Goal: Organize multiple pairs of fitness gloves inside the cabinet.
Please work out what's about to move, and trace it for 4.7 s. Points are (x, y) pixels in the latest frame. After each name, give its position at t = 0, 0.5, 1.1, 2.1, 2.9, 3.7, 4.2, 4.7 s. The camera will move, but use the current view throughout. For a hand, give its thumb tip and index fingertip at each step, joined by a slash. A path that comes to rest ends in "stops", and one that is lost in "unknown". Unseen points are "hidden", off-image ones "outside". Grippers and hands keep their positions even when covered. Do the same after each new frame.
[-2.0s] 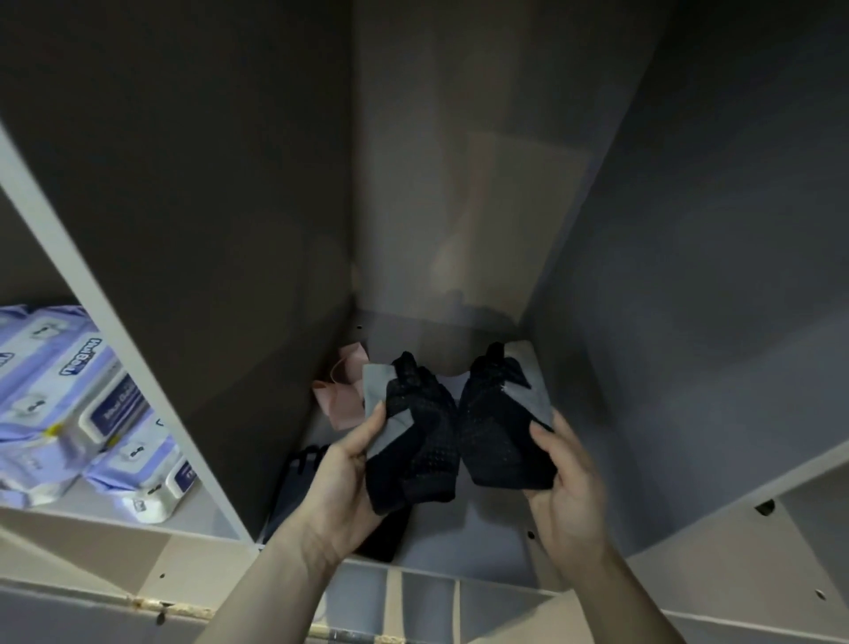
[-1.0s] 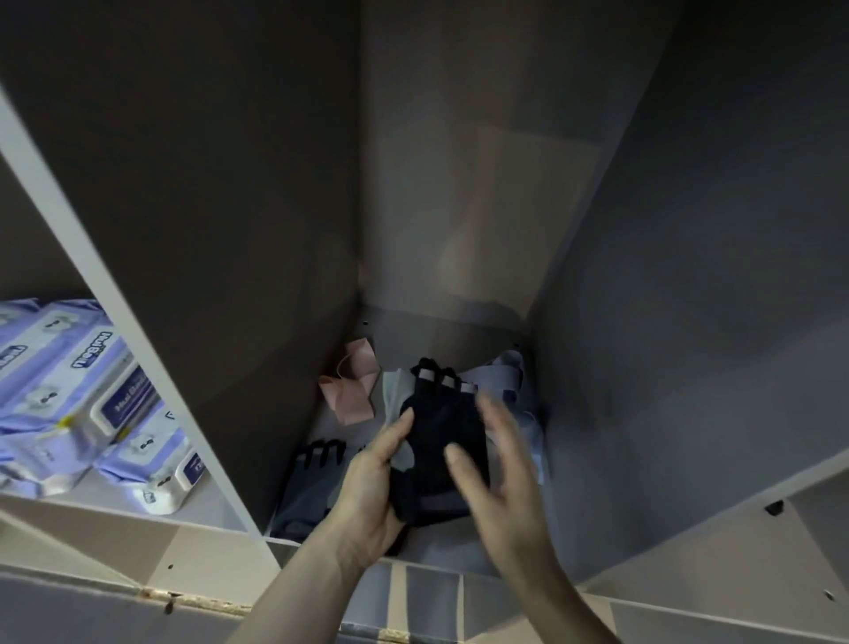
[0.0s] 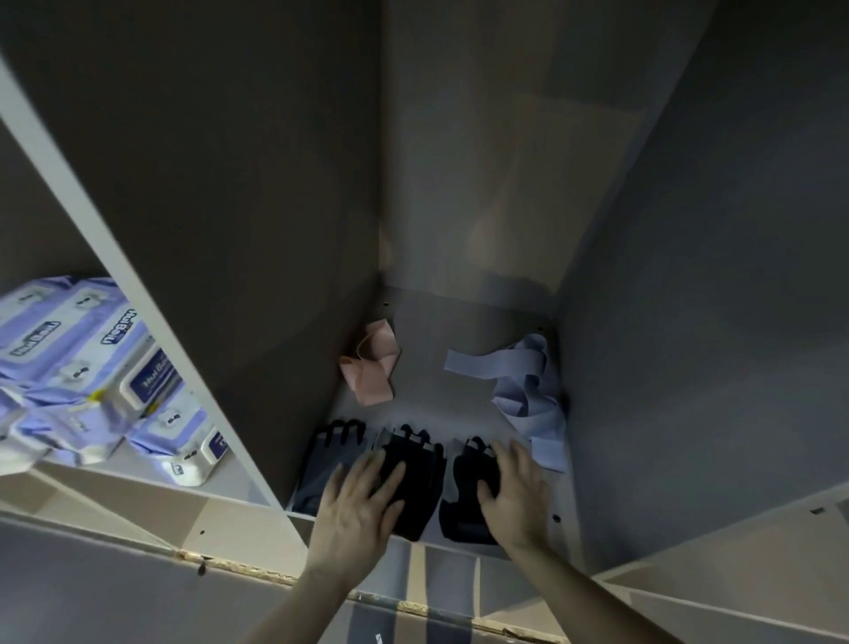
black and gray fingerless glove: (470, 491) (482, 493) (480, 496) (481, 510) stops
left hand: (397, 505)/(393, 496) (402, 510)/(380, 506) (410, 532)/(407, 495) (420, 470)/(413, 435) outside (807, 508)/(792, 496) (777, 484)/(763, 469) (800, 444)/(816, 448)
right hand: (480, 483)/(491, 447) (456, 521)/(466, 475) (452, 531)/(458, 491) (453, 501)/(460, 442) (821, 637)/(821, 573) (793, 505)/(776, 471) (804, 489)/(778, 457) outside

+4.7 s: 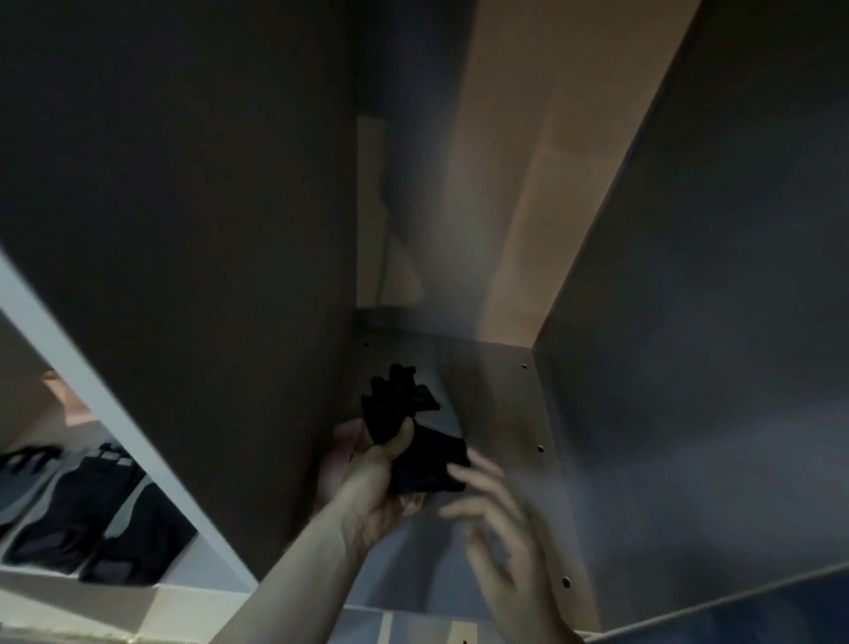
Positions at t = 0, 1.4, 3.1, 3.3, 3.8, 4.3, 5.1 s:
black and gray fingerless glove: (414, 438) (535, 486) outside outside outside outside outside
black and gray fingerless glove: hidden (422, 398) outside outside outside outside outside
left hand: (421, 427)/(432, 429) (413, 395)/(424, 387) outside outside outside outside outside
right hand: (461, 515)/(439, 502) (539, 471)/(528, 457) outside outside outside outside outside

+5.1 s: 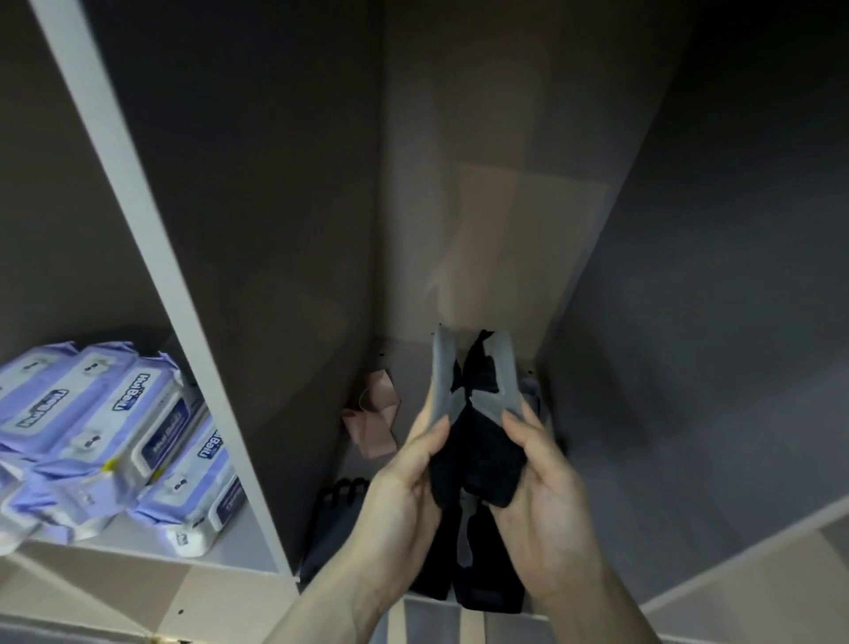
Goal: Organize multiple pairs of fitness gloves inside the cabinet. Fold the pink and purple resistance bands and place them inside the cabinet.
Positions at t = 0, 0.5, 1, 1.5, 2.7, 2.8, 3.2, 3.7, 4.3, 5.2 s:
black and gray fingerless glove: (494, 425) (496, 408) hidden hidden hidden hidden hidden hidden hidden hidden
black and gray fingerless glove: (447, 418) (424, 411) (540, 559) (565, 563) (560, 553) (556, 549) (565, 556) stops
purple resistance band: (526, 414) (526, 414) (526, 414) (526, 414) (526, 414) (526, 414) (526, 414) (540, 389) (537, 286) (611, 239)
purple resistance band: hidden hidden (477, 410) (477, 410) (477, 410) (477, 410) (477, 410) (477, 410) (473, 432) (409, 456)
left hand: (457, 434)/(477, 387) (430, 444)/(388, 394) (503, 548)/(510, 532) (422, 584)/(406, 529) (418, 589)/(416, 537) (419, 588)/(417, 536) (427, 503)/(421, 458) (447, 443)/(441, 398) (505, 360)/(473, 305) (425, 413)/(412, 404)
right hand: (502, 413)/(473, 369) (470, 427)/(447, 414) (497, 555)/(517, 521) (547, 565)/(552, 544) (522, 585)/(527, 545) (516, 566)/(526, 555) (504, 470)/(495, 454) (542, 384)/(550, 354) (573, 234)/(575, 215) (686, 166)/(687, 155)

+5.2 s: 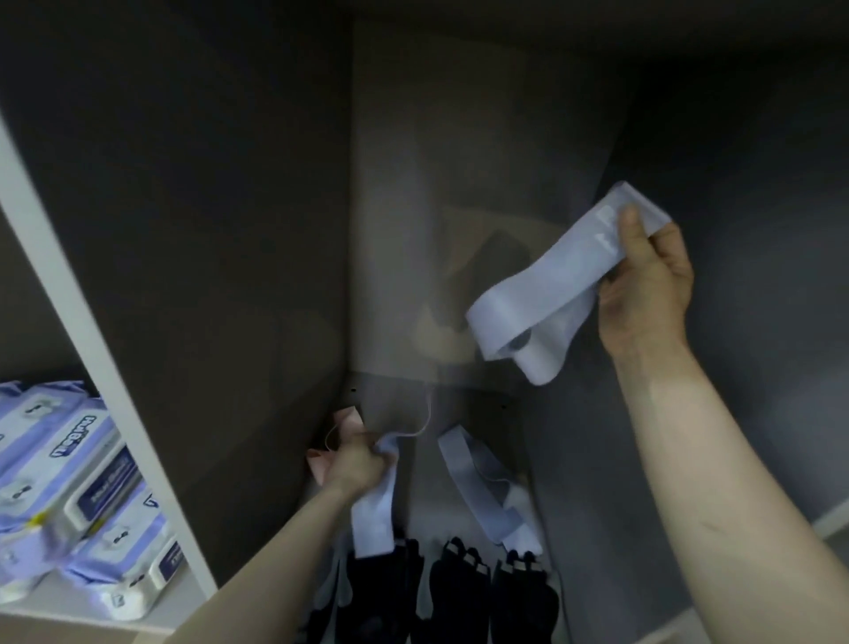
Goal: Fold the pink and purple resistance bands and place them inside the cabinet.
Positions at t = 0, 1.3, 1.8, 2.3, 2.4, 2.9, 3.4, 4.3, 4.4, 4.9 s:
purple resistance band: (557, 281) (432, 488) (450, 439) (442, 484) (454, 460) (425, 465) (404, 429) (374, 380) (351, 418) (350, 426)
purple resistance band: (375, 498) (375, 469) (389, 462) (402, 450) (413, 427) (407, 434) hidden hidden hidden hidden
left hand: (389, 452)/(377, 443) (436, 407)/(436, 433) (418, 389)/(409, 414) (404, 329)/(427, 336) (407, 324)/(429, 333) (411, 323)/(452, 336) (420, 338)/(446, 343) (391, 344)/(394, 363) (360, 333)/(361, 358) (344, 338)/(366, 362)
right hand: (621, 215)/(623, 205) (465, 386)/(461, 382) (464, 363)/(452, 355) (438, 377)/(442, 372) (458, 365)/(458, 366) (435, 342)/(451, 347) (420, 344)/(436, 348) (476, 330)/(477, 330) (509, 359)/(508, 356) (526, 537)/(508, 545)

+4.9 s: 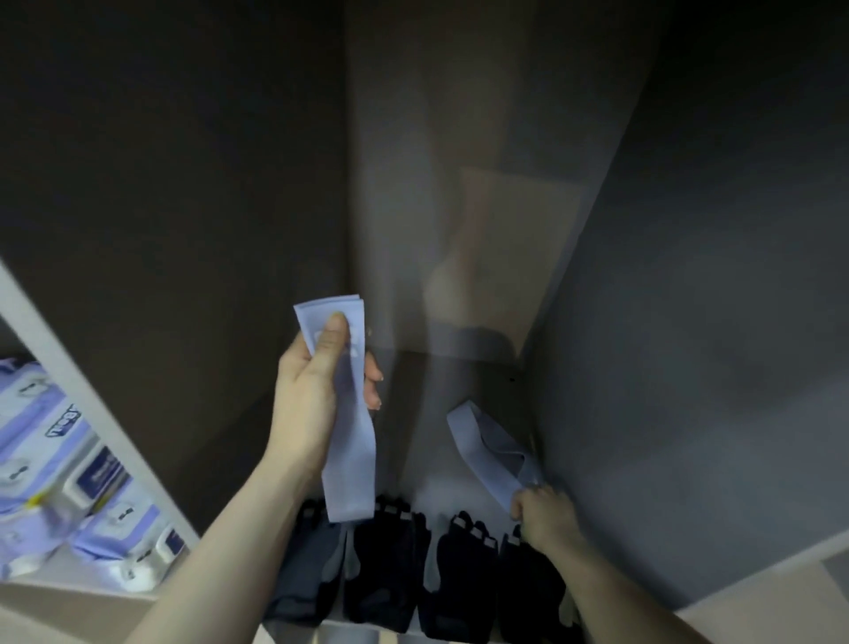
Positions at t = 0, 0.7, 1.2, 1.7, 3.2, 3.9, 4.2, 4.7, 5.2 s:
purple resistance band: (348, 409) (366, 443) (370, 482) (352, 441) hidden hidden hidden hidden hidden
purple resistance band: (496, 458) (487, 421) (390, 513) hidden (264, 523) (295, 510) (306, 506) (292, 523) (343, 555)
left hand: (338, 315)/(364, 340) (397, 340)/(409, 383) (449, 383)/(445, 378) (347, 283)/(413, 339) (429, 355)/(434, 392) (441, 385)/(457, 345) (435, 380)/(450, 396) (443, 392)/(452, 383) (478, 428)/(489, 425)
right hand: (534, 513)/(515, 520) (482, 375)/(485, 358) (451, 334)/(449, 310) (454, 334)/(447, 331) (410, 355)/(410, 332) (419, 337)/(440, 340) (415, 338)/(427, 333) (394, 361)/(405, 353) (410, 380)/(411, 383)

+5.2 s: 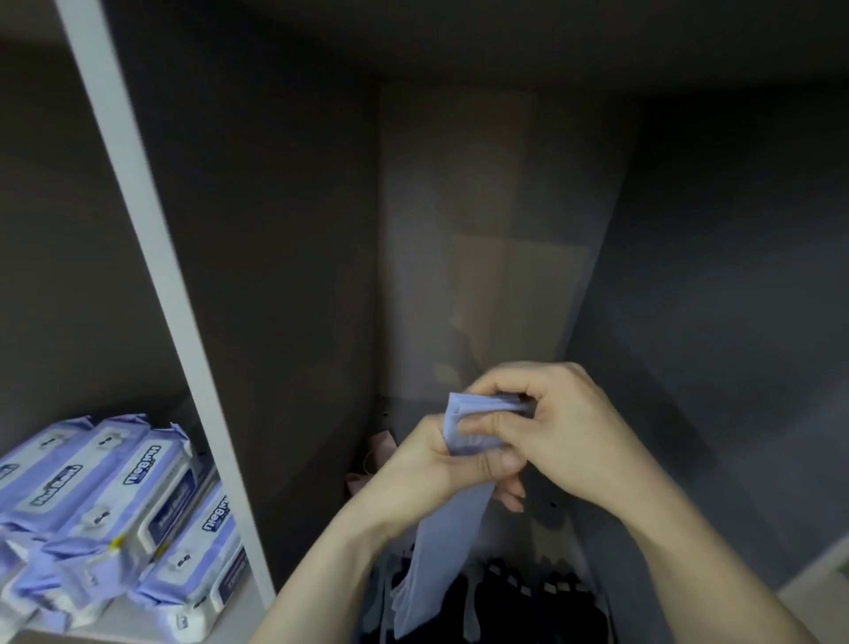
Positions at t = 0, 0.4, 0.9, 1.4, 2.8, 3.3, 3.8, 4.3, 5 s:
purple resistance band: (448, 518) (468, 482) (538, 462) (671, 621) outside outside outside stops
bunch of pink resistance bands: hidden hidden hidden hidden (717, 592) (717, 592) (717, 592) (694, 578) outside
left hand: (517, 454)/(526, 452) (447, 548)/(464, 537) (415, 482)/(408, 477) (467, 508)/(463, 526) outside/(695, 635) outside/(677, 640) (691, 607)/(674, 573) (655, 527)/(643, 526) outside
right hand: (463, 413)/(463, 415) (558, 364)/(566, 372) (688, 401)/(682, 394) outside outside outside outside outside outside/(842, 598)

